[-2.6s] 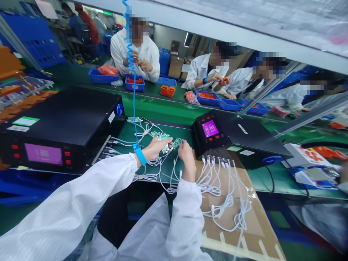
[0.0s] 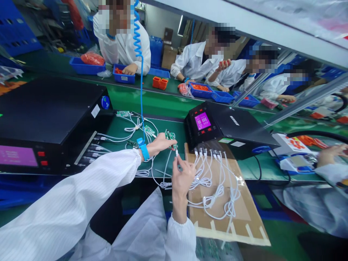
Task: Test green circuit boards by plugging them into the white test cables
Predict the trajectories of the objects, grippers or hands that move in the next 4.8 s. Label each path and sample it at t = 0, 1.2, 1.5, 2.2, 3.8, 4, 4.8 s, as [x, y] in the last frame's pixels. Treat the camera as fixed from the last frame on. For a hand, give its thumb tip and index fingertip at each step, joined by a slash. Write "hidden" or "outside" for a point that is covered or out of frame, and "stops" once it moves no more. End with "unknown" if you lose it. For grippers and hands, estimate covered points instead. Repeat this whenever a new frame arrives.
bunch of green circuit boards: hidden [174, 138] [177, 138] [176, 139] [178, 148] stops
white test cable: hidden hidden [165, 174] [169, 165] [191, 154] stops
right hand: [177, 158]/[176, 154] [172, 176]/[167, 172] [171, 174]/[167, 175] [172, 170]/[168, 163] [193, 155]/[191, 153] stops

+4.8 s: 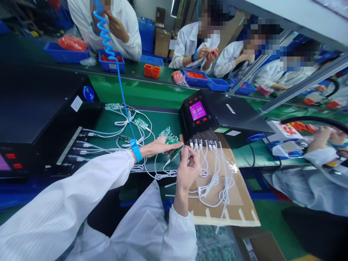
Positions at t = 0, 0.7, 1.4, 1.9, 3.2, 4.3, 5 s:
bunch of green circuit boards: [172, 141] [172, 141] [173, 140] [173, 140] hidden [169, 140] [159, 149]
white test cable: [186, 147] [185, 146] [185, 146] [186, 147] [164, 155] stops
right hand: [186, 149]/[185, 147] [186, 149]/[184, 147] [185, 149]/[183, 146] [188, 150]/[186, 149] [183, 153]/[186, 152] [170, 153]/[170, 154] [176, 165]/[181, 163]

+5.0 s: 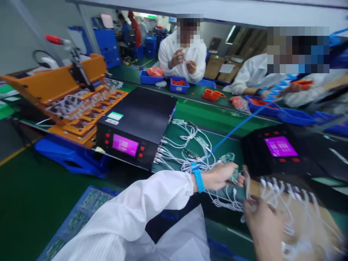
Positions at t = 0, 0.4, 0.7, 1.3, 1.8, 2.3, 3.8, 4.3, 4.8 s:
bunch of green circuit boards: [234, 175] [227, 175] [227, 174] [235, 178] [249, 177] [254, 178] [248, 178] [255, 177] [265, 187]
green circuit board: hidden hidden hidden hidden [255, 185] [262, 190] [261, 193] [262, 194] hidden
white test cable: hidden [233, 194] [241, 203] [263, 200] [307, 218] [312, 223] [268, 208] [259, 207] hidden
white test cable: hidden hidden hidden hidden hidden hidden hidden [280, 220] [299, 210]
left hand: [233, 167]/[238, 169] [229, 166]/[232, 170] [230, 166]/[234, 169] [237, 171]/[242, 175] [255, 179]/[256, 179] [270, 186]/[262, 181] [267, 188]/[254, 186] [270, 188]/[260, 181] [282, 205]/[273, 198]
right hand: [240, 197]/[243, 197] [239, 201]/[244, 194] [233, 203]/[238, 197] [262, 210]/[260, 208] [315, 226]/[300, 217] [322, 232]/[308, 222] [269, 217]/[267, 209] [298, 230]/[278, 215] [308, 218]/[298, 215]

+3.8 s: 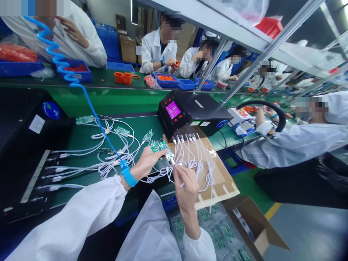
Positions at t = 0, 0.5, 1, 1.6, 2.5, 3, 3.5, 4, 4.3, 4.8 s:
bunch of green circuit boards: [159, 148] [162, 144] [169, 148] [175, 153] [177, 156] [178, 156] [179, 153] [177, 148] [176, 145] [167, 143]
white test cable: hidden [180, 168] [189, 153] [187, 155] [186, 156] [188, 156] [191, 155] hidden hidden hidden
left hand: [170, 149]/[165, 151] [171, 148]/[167, 145] [180, 156]/[175, 154] [185, 156]/[184, 154] [184, 158]/[184, 159] [184, 159]/[183, 164] [186, 157]/[186, 156] [186, 153]/[183, 153] [185, 147]/[182, 147] [178, 145]/[176, 143]
right hand: [176, 170]/[172, 166] [188, 168]/[180, 164] [191, 155]/[190, 156] [188, 157]/[187, 155] [188, 157]/[186, 156] [189, 157]/[186, 157] [190, 161]/[193, 159] [176, 169]/[175, 171] [176, 164]/[175, 167] [170, 169]/[174, 171]

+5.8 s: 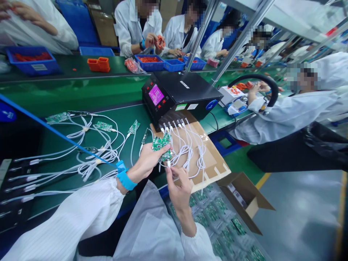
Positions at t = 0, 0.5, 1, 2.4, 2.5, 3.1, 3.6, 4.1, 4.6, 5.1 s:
bunch of green circuit boards: [159, 144] [158, 143] [156, 144] [158, 144] [158, 144] [161, 144] [168, 151] [171, 155] stops
white test cable: hidden hidden hidden hidden hidden hidden [180, 168] [184, 154] stops
left hand: [174, 145]/[171, 146] [171, 143]/[168, 144] [170, 143]/[168, 145] [167, 141]/[170, 143] [167, 141]/[170, 144] [166, 143]/[163, 142] [171, 149]/[171, 150] [178, 154]/[179, 151] [178, 154]/[179, 152] [177, 155]/[178, 159]
right hand: [169, 169]/[168, 169] [166, 170]/[165, 169] [166, 169]/[164, 169] [168, 166]/[167, 165] [168, 166]/[167, 166] [163, 196]/[156, 193] [178, 173]/[178, 164] [183, 156]/[182, 152] [184, 156]/[182, 153] [182, 155]/[179, 153]

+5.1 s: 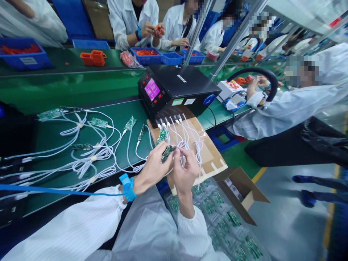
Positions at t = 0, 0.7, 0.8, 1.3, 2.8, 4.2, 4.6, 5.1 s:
bunch of green circuit boards: [167, 153] [167, 153] [166, 152] [147, 137] [178, 143] [187, 147] [187, 148] [192, 152]
white test cable: [178, 149] [177, 149] [176, 148] [178, 140] hidden hidden hidden hidden
white test cable: hidden hidden hidden hidden [195, 160] [197, 164] [196, 163] [195, 168]
left hand: [173, 151]/[174, 155] [171, 151]/[171, 157] [170, 150]/[170, 155] [158, 132]/[158, 139] [188, 142]/[180, 144] [196, 144]/[184, 148] [195, 147]/[183, 151] [196, 153]/[194, 150]
right hand: [178, 151]/[175, 149] [175, 150]/[174, 148] [175, 149]/[173, 147] [178, 140]/[176, 139] [192, 167]/[192, 163] [198, 170]/[197, 165] [198, 169]/[196, 164] [211, 180]/[217, 176]

